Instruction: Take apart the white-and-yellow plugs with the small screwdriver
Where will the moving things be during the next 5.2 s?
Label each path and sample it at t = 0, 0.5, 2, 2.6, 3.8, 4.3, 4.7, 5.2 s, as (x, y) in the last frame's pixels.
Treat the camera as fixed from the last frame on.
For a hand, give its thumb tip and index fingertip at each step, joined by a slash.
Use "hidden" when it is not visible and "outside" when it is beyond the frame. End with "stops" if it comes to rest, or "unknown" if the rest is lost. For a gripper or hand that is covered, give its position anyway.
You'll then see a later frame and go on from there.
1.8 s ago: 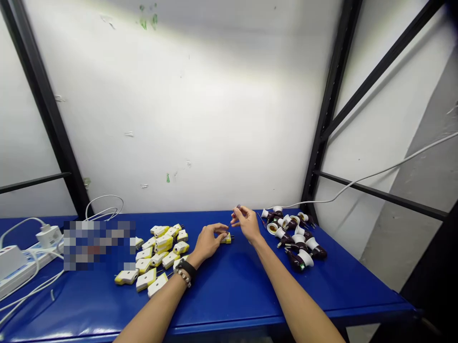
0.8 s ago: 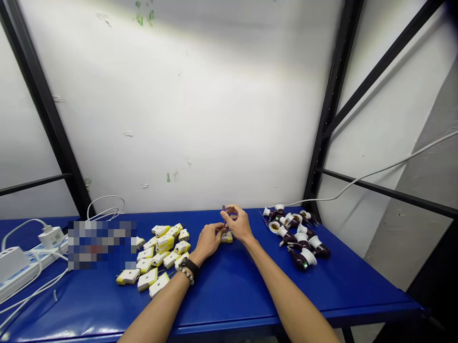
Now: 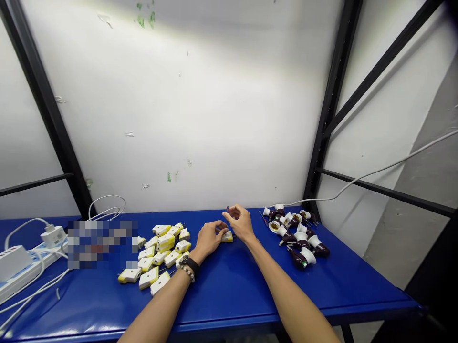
small screwdriver: (228, 214) (226, 215) (238, 213) hidden (255, 230) (255, 230) (253, 226) (251, 221)
white-and-yellow plug: (228, 237) (229, 238) (229, 238) hidden (182, 226) stops
left hand: (227, 229)/(229, 229) (227, 231)/(229, 233) (231, 240)/(233, 231) (201, 227)/(201, 218) (223, 217)/(230, 219) (234, 228)/(224, 239) unknown
right hand: (224, 212)/(227, 214) (224, 212)/(223, 214) (237, 203)/(233, 206) (237, 226)/(239, 219) unknown

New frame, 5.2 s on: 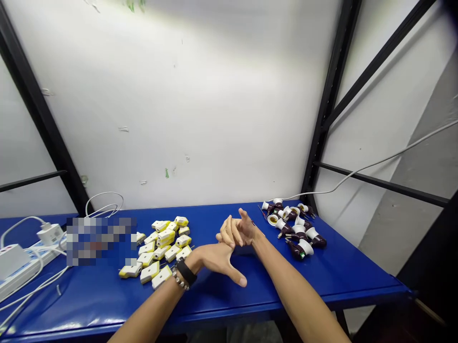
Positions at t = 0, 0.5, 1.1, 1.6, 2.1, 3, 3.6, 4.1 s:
small screwdriver: (250, 215) (248, 211) (241, 209) (231, 211) stops
white-and-yellow plug: (181, 221) (182, 222) (227, 232) stops
left hand: (243, 283)/(245, 253) (181, 221)/(183, 217) (226, 234)/(226, 225) (224, 237)/(228, 229) (226, 226)/(232, 226) (229, 222)/(231, 227) stops
right hand: (235, 205)/(236, 239) (238, 214)/(242, 211) (241, 199)/(240, 199) (228, 207)/(228, 208) (225, 209)/(227, 209) (225, 204)/(223, 206) (226, 203)/(222, 209) (228, 201)/(221, 208)

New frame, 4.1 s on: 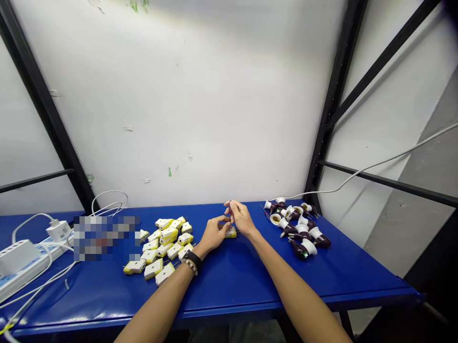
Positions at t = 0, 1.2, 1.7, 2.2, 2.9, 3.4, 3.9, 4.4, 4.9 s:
small screwdriver: (231, 212) (231, 210) (231, 210) (231, 212) (241, 205) (239, 209) (241, 223) (254, 215) (240, 216)
white-and-yellow plug: (231, 232) (231, 233) (232, 233) (232, 234) (233, 236) (235, 236) (238, 237) (249, 225) hidden
white plug cover: hidden hidden hidden hidden hidden hidden (216, 225) (216, 223) (232, 221)
left hand: (233, 223)/(234, 224) (233, 223)/(233, 227) (234, 225)/(232, 221) (236, 240)/(235, 228) (228, 226)/(231, 219) (235, 240)/(237, 228) (212, 228)/(216, 224) (215, 224)/(217, 225) (229, 217)/(234, 217)
right hand: (230, 200)/(224, 207) (224, 208)/(223, 208) (225, 207)/(224, 207) (227, 207)/(226, 209) (244, 193)/(242, 201) (232, 211)/(237, 216) (239, 238)/(242, 234) (247, 218)/(248, 215) (232, 224)/(234, 223)

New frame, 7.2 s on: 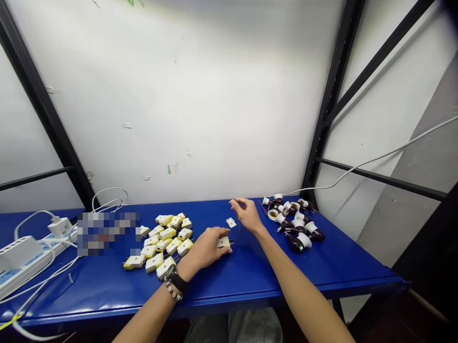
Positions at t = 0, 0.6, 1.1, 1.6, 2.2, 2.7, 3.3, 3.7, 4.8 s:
small screwdriver: (239, 204) (231, 219) (231, 220) (230, 217) (229, 219) (229, 219) (234, 211) (231, 218) (229, 222)
left hand: (230, 248)/(232, 232) (231, 248)/(228, 238) (225, 233)/(229, 238) (228, 233)/(228, 236) (228, 231)/(227, 235) (229, 234)/(230, 229) (225, 237)/(227, 231) (228, 246)/(229, 237) (229, 233)/(230, 237)
right hand: (231, 200)/(231, 206) (223, 215)/(225, 220) (221, 215)/(221, 216) (222, 211)/(219, 215) (220, 213)/(216, 209) (220, 215)/(217, 213) (230, 206)/(227, 206) (223, 214)/(221, 214) (225, 212)/(218, 216)

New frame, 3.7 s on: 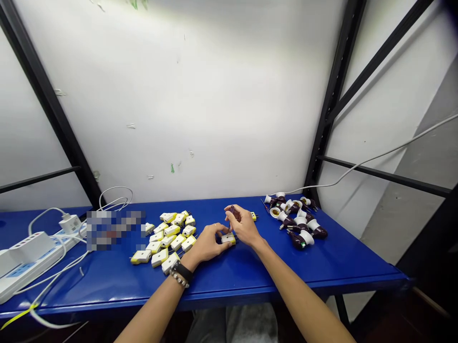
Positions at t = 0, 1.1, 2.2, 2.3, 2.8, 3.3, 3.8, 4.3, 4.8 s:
small screwdriver: (233, 215) (231, 219) (243, 208) (243, 208) (237, 213) (248, 205) (239, 212) (245, 211) (242, 215)
white plug cover: hidden hidden hidden hidden hidden (224, 231) (223, 223) (236, 216) (232, 220)
left hand: (231, 243)/(231, 234) (232, 231)/(233, 234) (232, 246)/(232, 232) (233, 246)/(232, 234) (233, 244)/(232, 235) (224, 224)/(224, 234) (220, 216)/(222, 218) (221, 225)/(223, 222) (214, 227)/(220, 227)
right hand: (226, 212)/(224, 212) (227, 209)/(221, 213) (240, 200)/(237, 205) (239, 201)/(236, 206) (230, 209)/(228, 214) (243, 199)/(240, 205) (232, 210)/(231, 215) (239, 211)/(240, 218) (238, 214)/(238, 217)

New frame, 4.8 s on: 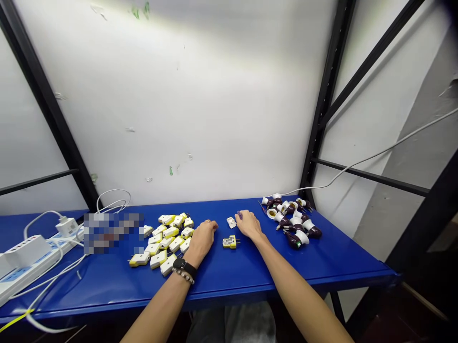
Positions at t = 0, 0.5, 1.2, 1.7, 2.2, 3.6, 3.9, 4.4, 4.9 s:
small screwdriver: (240, 216) (241, 230) (257, 216) (241, 236) (234, 236) (233, 233) (235, 233) (240, 233) (240, 233)
white-and-yellow plug: (230, 243) (239, 237) (252, 226) (252, 226) (252, 226) (252, 226) (252, 226) hidden hidden
white-and-yellow plug: (168, 265) (168, 265) (179, 271) (231, 261) stops
left hand: (213, 228)/(218, 229) (204, 227)/(209, 222) (184, 270)/(186, 262) (229, 264)/(235, 253) (230, 250)/(239, 253) (235, 245)/(236, 238) (234, 244)/(234, 239) (228, 251)/(232, 239) (230, 262)/(233, 249)
right hand: (236, 215)/(236, 218) (235, 237)/(241, 238) (249, 210)/(248, 210) (234, 230)/(234, 239) (227, 235)/(225, 237) (228, 227)/(221, 228) (228, 228)/(222, 225) (232, 225)/(229, 227) (233, 225)/(231, 228)

